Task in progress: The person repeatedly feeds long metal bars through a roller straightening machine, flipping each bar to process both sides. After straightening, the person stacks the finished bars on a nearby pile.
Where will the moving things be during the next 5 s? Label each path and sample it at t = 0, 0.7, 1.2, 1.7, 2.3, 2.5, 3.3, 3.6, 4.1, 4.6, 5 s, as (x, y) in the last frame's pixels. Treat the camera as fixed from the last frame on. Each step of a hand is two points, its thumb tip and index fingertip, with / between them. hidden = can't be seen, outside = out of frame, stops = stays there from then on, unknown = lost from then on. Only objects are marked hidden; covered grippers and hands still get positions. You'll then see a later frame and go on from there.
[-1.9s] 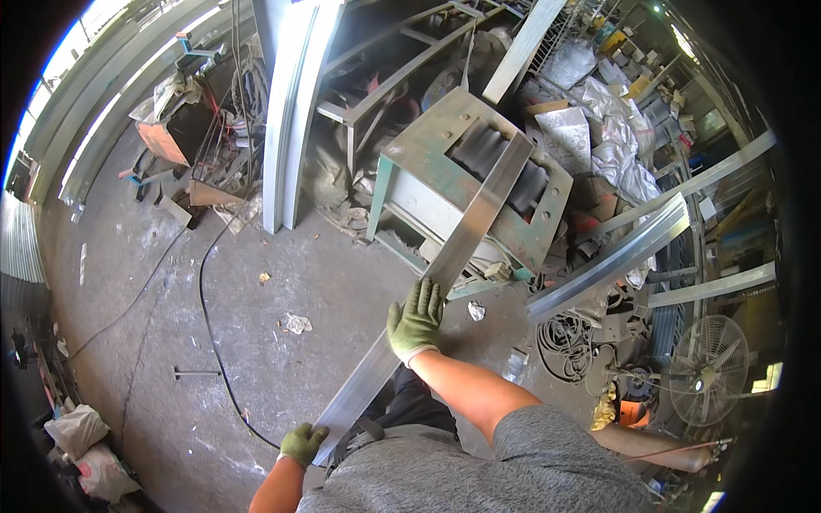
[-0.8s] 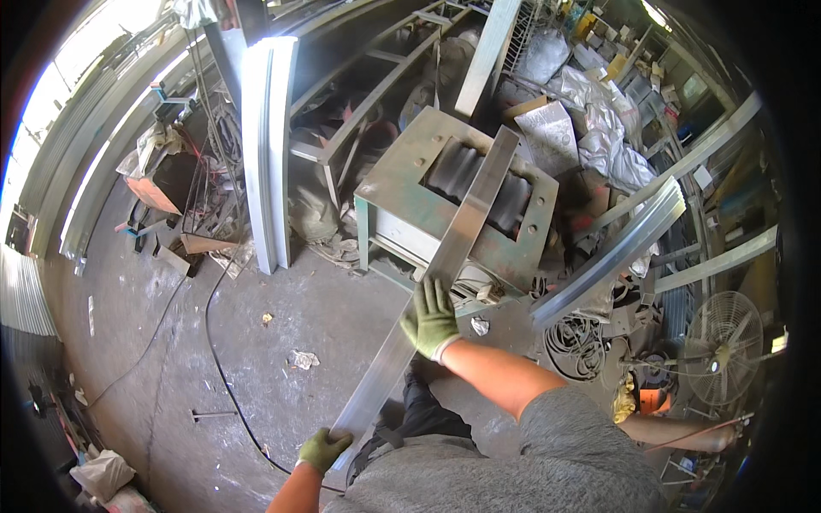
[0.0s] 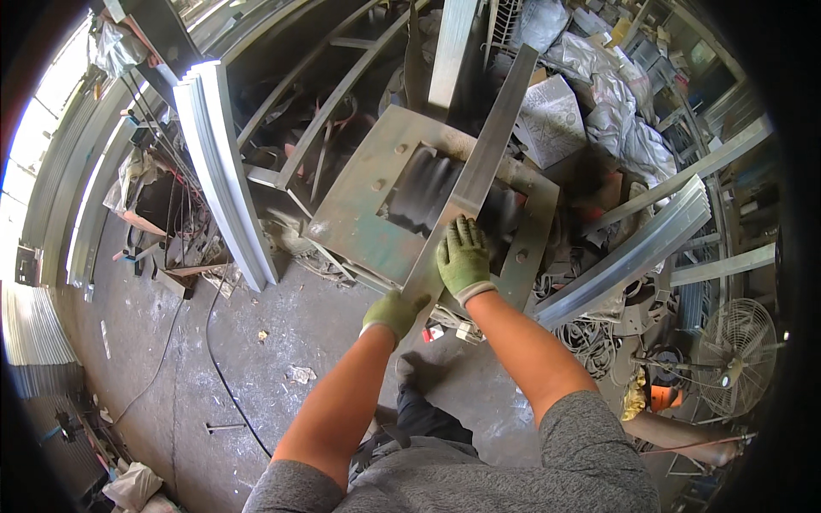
long flat silver metal bar: (472, 190) (481, 169) (484, 172) (472, 191) (472, 165) (471, 173) (478, 176) (466, 208) (470, 190) (462, 205) (449, 241)
left hand: (427, 296)/(400, 301) (449, 268)/(419, 274) (460, 254)/(435, 260) (438, 303)/(411, 306) (438, 273)/(409, 282) (421, 304)/(391, 312) (443, 290)/(418, 299) (423, 339)/(401, 342) (419, 321)/(393, 327) (399, 363)/(374, 367) (390, 396)/(371, 396)
right hand: (443, 243)/(451, 223) (455, 206)/(468, 190) (469, 194)/(479, 180) (446, 235)/(459, 217) (446, 206)/(455, 196) (443, 210)/(450, 201) (470, 186)/(477, 173) (453, 229)/(461, 210) (448, 214)/(457, 199) (449, 206)/(459, 189) (441, 240)/(453, 216)

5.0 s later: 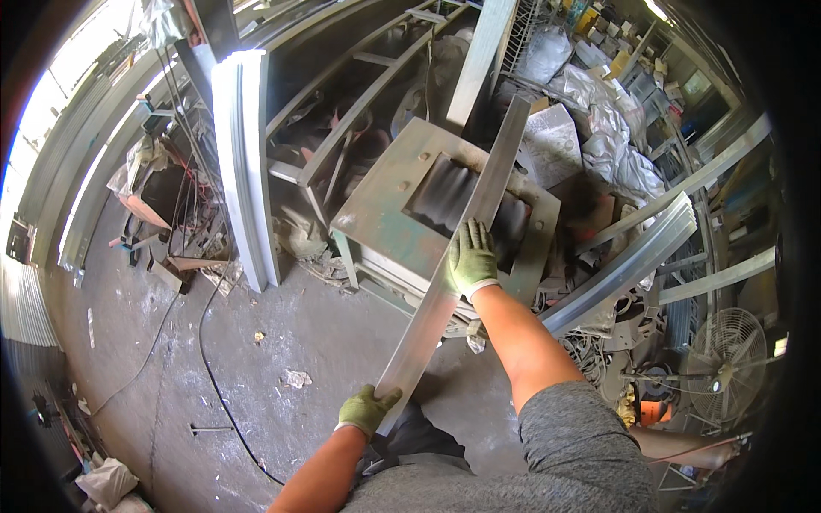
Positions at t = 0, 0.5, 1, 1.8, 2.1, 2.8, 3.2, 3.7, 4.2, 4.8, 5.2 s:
long flat silver metal bar: (462, 244) (436, 296) (395, 368) (436, 307) (446, 271) (486, 168) (498, 151) (469, 202) (444, 276) (400, 353) (428, 296)
left hand: (400, 393)/(377, 395) (359, 445)/(343, 446) (310, 489)/(307, 494) (346, 425)/(351, 431) (366, 426)/(356, 410) (436, 256)/(418, 265) (451, 232)/(439, 239) (406, 325)/(391, 332) (351, 440)/(345, 438) (310, 502)/(303, 496) (329, 473)/(322, 462)
right hand: (454, 243)/(465, 222) (415, 319)/(429, 295) (362, 415)/(376, 389) (416, 319)/(411, 323) (424, 280)/(419, 295) (442, 370)/(441, 365) (448, 376)/(448, 379) (444, 348)/(439, 353) (437, 263)/(458, 261) (370, 386)/(392, 381) (405, 305)/(439, 289)

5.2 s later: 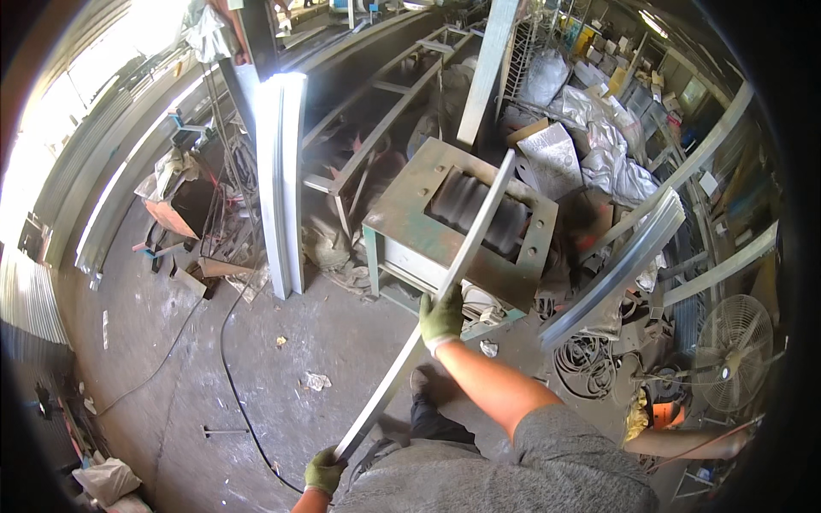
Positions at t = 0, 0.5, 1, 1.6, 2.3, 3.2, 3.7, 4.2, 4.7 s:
long flat silver metal bar: (445, 289) (458, 265) (461, 266) (439, 313) (429, 340) (446, 294) (478, 232) (500, 185) (505, 173)
left hand: (348, 464)/(341, 454) (386, 389)/(374, 400) (382, 395)/(375, 406) (346, 451)/(345, 456) (329, 482)/(329, 487) (358, 447)/(344, 447) (426, 338)/(407, 344) (469, 257)/(448, 267) (474, 254)/(454, 264)
right hand: (425, 296)/(454, 282) (459, 227)/(469, 217) (457, 235)/(468, 220) (423, 306)/(432, 286) (397, 355)/(409, 335) (421, 297)/(437, 273) (450, 282)/(457, 264) (476, 252)/(480, 237) (486, 232)/(488, 223)

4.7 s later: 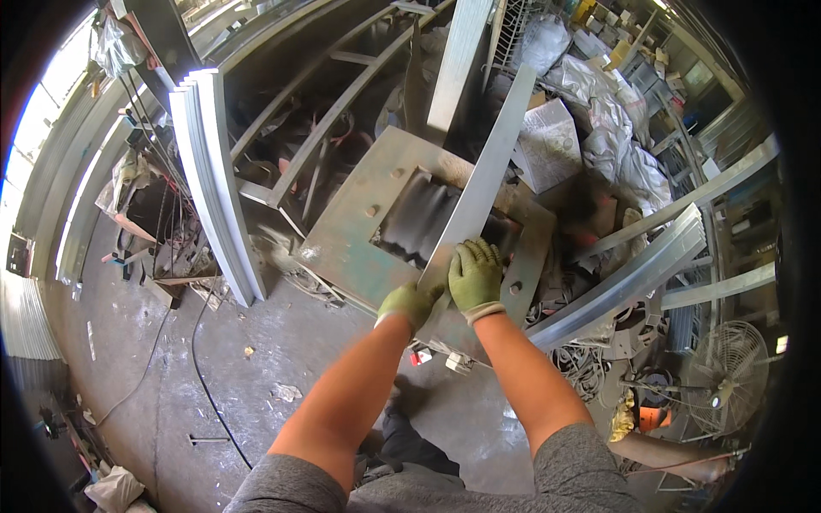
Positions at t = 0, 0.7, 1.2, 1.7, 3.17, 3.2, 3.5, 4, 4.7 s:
long flat silver metal bar: (488, 177) (484, 184) (475, 216) (453, 264) (416, 321) (413, 326) (390, 364) (350, 393) (435, 348)
left hand: (442, 286)/(419, 291) (465, 271)/(441, 279) (443, 307)/(425, 311) (395, 397)/(378, 398) (350, 455)/(335, 449) (346, 460)/(333, 452) (324, 484)/(312, 476) (272, 506)/(263, 501) (299, 459)/(285, 435)
right hand: (458, 257)/(462, 243) (477, 210)/(482, 202) (465, 241)/(472, 229) (418, 335)/(428, 315) (413, 321)/(430, 297) (409, 328)/(425, 305) (375, 379)/(391, 359) (369, 414)/(375, 401) (384, 399)/(381, 377)

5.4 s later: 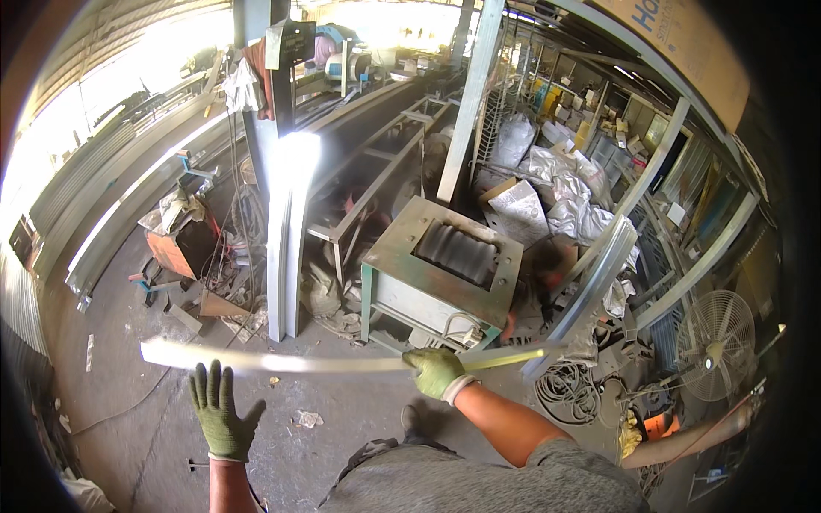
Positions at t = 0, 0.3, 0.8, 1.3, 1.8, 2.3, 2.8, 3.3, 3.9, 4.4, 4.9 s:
long flat silver metal bar: (353, 364) (413, 376) (444, 332) (461, 305) (444, 349) (431, 356) (444, 320) (443, 307) (427, 340) (418, 373) (424, 349)
left hand: (257, 410)/(228, 371) (288, 490)/(271, 466) (358, 469)/(350, 465) (390, 436)/(382, 433) (361, 489)/(352, 480) (352, 499)/(347, 490) (387, 449)/(373, 450) (392, 414)/(382, 430) (353, 450)/(353, 463) (330, 494)/(325, 502) (349, 456)/(349, 474)
right hand: (416, 369)/(407, 356) (411, 383)/(396, 378) (442, 341)/(436, 338) (464, 308)/(458, 308) (439, 358)/(434, 357) (424, 372)/(408, 366) (419, 307)/(420, 306) (426, 286)/(436, 293) (406, 321)/(417, 327) (380, 371)/(392, 376) (398, 350)/(414, 352)

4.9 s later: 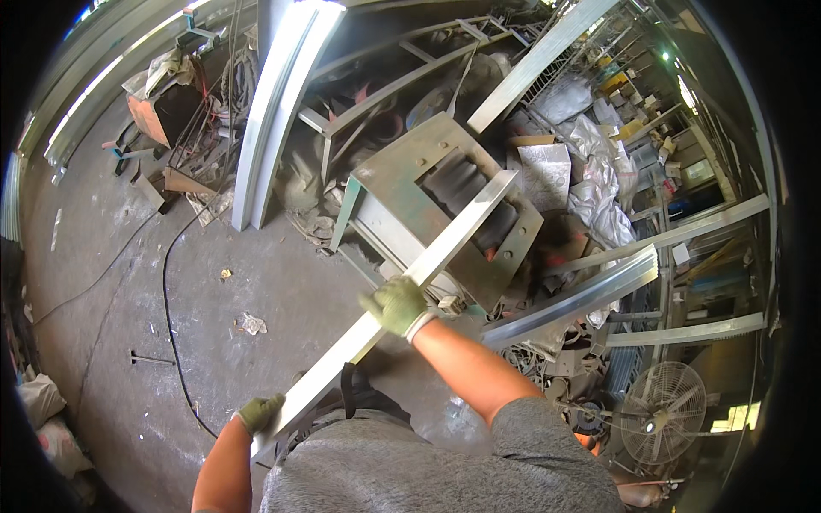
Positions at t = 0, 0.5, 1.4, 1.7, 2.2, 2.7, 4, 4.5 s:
long flat silver metal bar: (394, 301) (416, 272) (374, 325) (407, 281) (434, 263) (404, 283) (350, 341) (370, 297)
left hand: (282, 397)/(278, 412) (306, 405)/(309, 383) (265, 451)/(264, 432) (306, 410)/(297, 399) (348, 357)/(336, 365) (301, 384)/(298, 390) (235, 433)/(235, 443) (239, 425)/(229, 422)
right hand: (363, 298)/(381, 303) (381, 262)/(398, 274) (315, 344)/(334, 353) (372, 275)/(382, 283) (416, 232)/(425, 244) (375, 266)/(388, 277) (300, 344)/(309, 345) (435, 252)/(400, 240)

